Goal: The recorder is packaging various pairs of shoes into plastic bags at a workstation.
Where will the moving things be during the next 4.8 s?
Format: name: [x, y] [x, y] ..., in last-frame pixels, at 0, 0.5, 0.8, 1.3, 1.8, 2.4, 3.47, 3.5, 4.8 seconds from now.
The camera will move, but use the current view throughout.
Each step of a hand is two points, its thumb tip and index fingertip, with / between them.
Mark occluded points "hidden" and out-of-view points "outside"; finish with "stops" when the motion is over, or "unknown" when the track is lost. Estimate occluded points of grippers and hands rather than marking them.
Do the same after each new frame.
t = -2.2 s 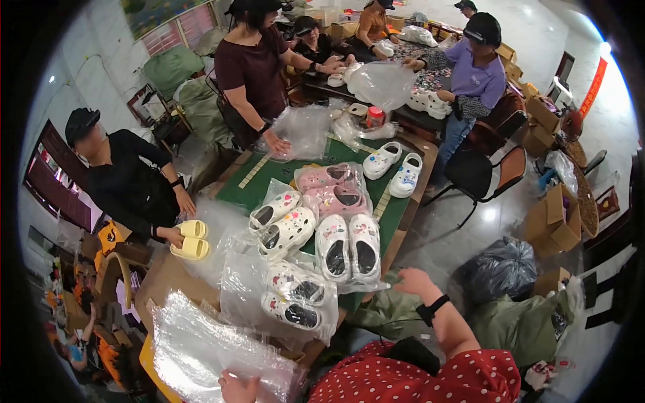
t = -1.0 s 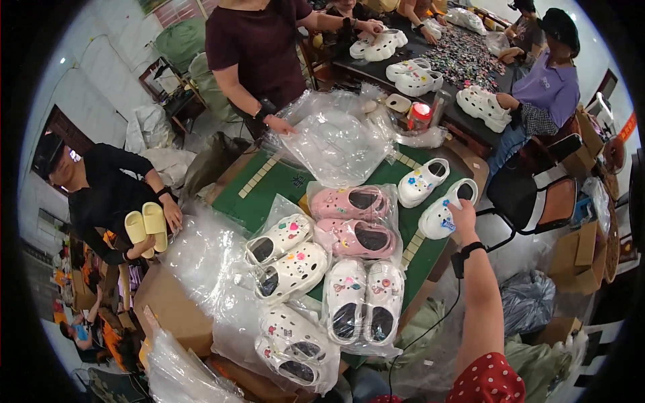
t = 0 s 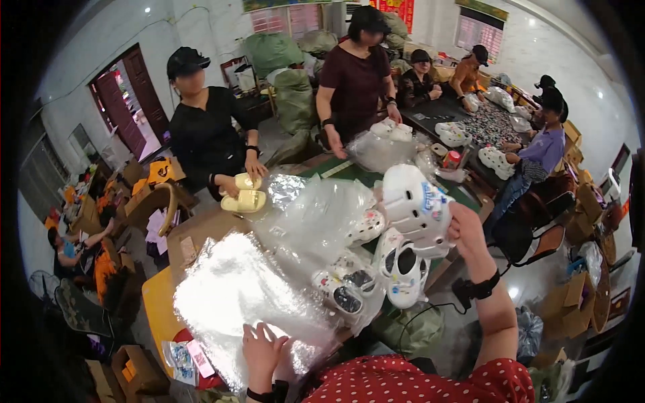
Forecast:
white clog with blue lettering charm: [416, 210] [350, 260] [363, 255] [366, 259] [358, 261] [370, 266] [367, 269] [365, 269] [277, 315]
white clog with blue flower charm: [405, 274] [390, 315] [398, 309] [393, 309] [414, 293] [412, 259] [407, 253] [405, 254] [325, 278]
left hand: [287, 341]/[258, 327] [359, 312]/[331, 285] [382, 284]/[356, 266] [373, 278]/[352, 266] [366, 283]/[345, 271] [372, 288]/[344, 270] [368, 292]/[339, 270] [364, 294]/[336, 272] [281, 347]/[254, 317]
right hand: [451, 203]/[447, 211] [382, 261]/[388, 268] [395, 267]/[389, 270] [403, 287]/[397, 274] [423, 284]/[424, 278] [435, 273]/[438, 271] [434, 275]/[438, 269] [431, 277]/[435, 271] [365, 299]/[371, 294]

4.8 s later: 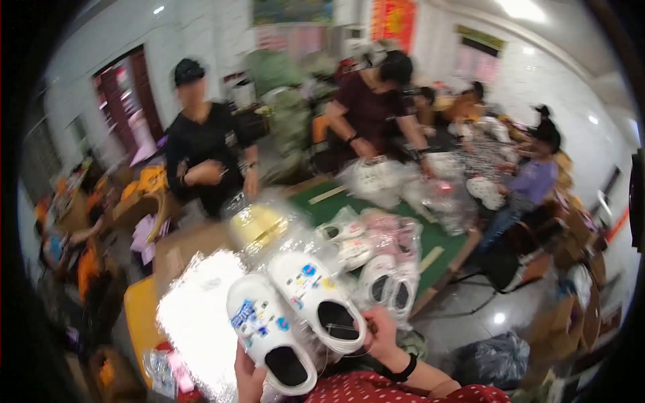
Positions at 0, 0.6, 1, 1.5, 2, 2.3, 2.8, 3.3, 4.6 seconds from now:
white clog with blue lettering charm: [268, 332] [228, 345] [230, 348] [212, 351] [197, 352] [195, 354] [195, 355] [197, 356] [221, 350]
white clog with blue flower charm: [317, 300] [253, 328] [255, 330] [246, 333] [249, 336] stops
left hand: [270, 364]/[244, 333] [235, 368]/[209, 355] [234, 367]/[212, 353] [214, 371]/[209, 361] [193, 366]/[198, 357] [191, 367]/[195, 357] [193, 368]/[198, 359] [199, 368]/[201, 358] [227, 374]/[208, 354]
right hand: [355, 324]/[362, 319] [288, 347]/[288, 339] [293, 354]/[293, 343] [275, 360]/[280, 348] [268, 364]/[274, 350] [268, 363]/[273, 350] [269, 364]/[275, 351] [271, 364]/[277, 350] [287, 360]/[289, 347]

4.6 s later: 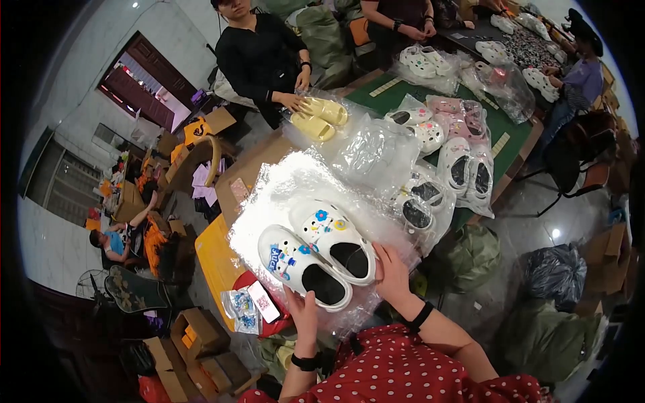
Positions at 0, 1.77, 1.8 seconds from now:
left hand: [311, 294]/[287, 278] [325, 300]/[285, 280] [325, 300]/[285, 281]
right hand: [376, 261]/[376, 244] [377, 279]/[381, 252] [377, 279]/[381, 252]

